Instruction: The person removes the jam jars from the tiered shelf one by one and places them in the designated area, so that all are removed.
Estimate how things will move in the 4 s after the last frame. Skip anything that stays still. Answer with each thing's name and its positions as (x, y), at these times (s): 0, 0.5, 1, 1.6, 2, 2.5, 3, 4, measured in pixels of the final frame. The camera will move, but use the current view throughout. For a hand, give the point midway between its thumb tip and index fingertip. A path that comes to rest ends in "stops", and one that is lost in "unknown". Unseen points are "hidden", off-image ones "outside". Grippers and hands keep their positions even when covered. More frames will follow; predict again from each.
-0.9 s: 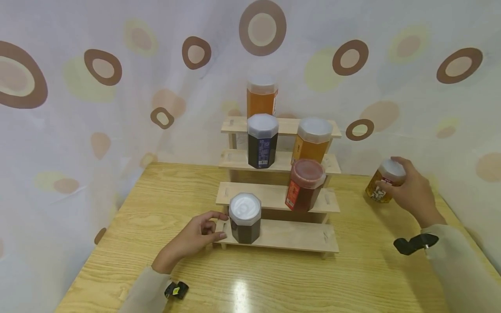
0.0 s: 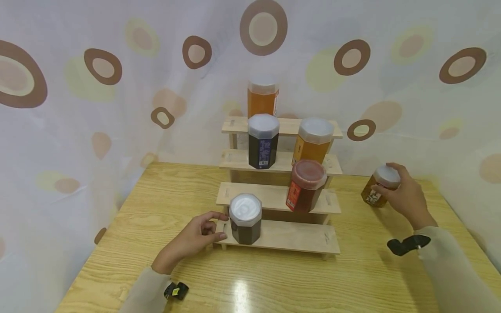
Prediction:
right hand: (381, 173) (382, 173) (382, 173) (387, 167) (399, 152) (377, 129) (361, 97) (306, 85)

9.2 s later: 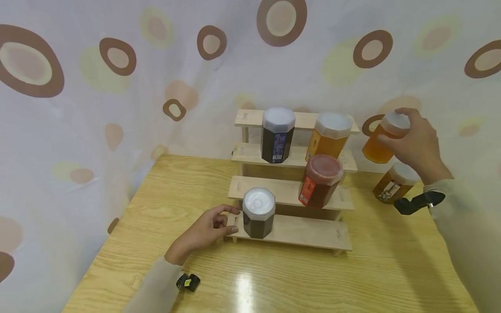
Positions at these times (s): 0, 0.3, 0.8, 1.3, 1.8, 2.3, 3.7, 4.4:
orange jam jar with white lid: (384, 138) (380, 148) (375, 161) (365, 169) (360, 172) (361, 174) (361, 174) (360, 179)
right hand: (389, 123) (385, 134) (377, 149) (367, 156) (361, 162) (363, 164) (364, 164) (372, 152)

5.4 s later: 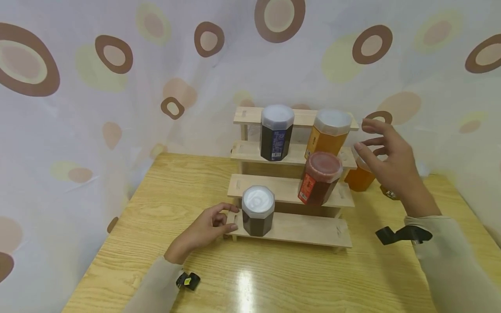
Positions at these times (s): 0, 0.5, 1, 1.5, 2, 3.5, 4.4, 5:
yellow jam jar with yellow label: (328, 134) (328, 134) (328, 134) (328, 134) (328, 134) (362, 138) (399, 154) (406, 174)
right hand: (360, 135) (349, 132) (338, 129) (330, 130) (327, 128) (363, 125) (400, 143) (408, 163)

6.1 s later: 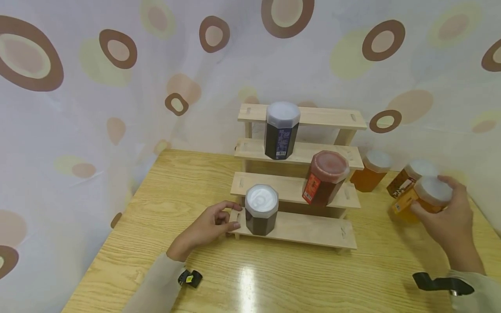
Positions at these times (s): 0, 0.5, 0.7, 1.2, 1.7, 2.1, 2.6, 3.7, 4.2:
yellow jam jar with yellow label: (420, 200) (420, 206) (421, 207) (421, 206) (421, 206) (422, 207) (422, 206) (428, 207) (428, 207)
right hand: (427, 189) (427, 195) (427, 196) (425, 196) (426, 195) (426, 195) (426, 194) (396, 138) (348, 120)

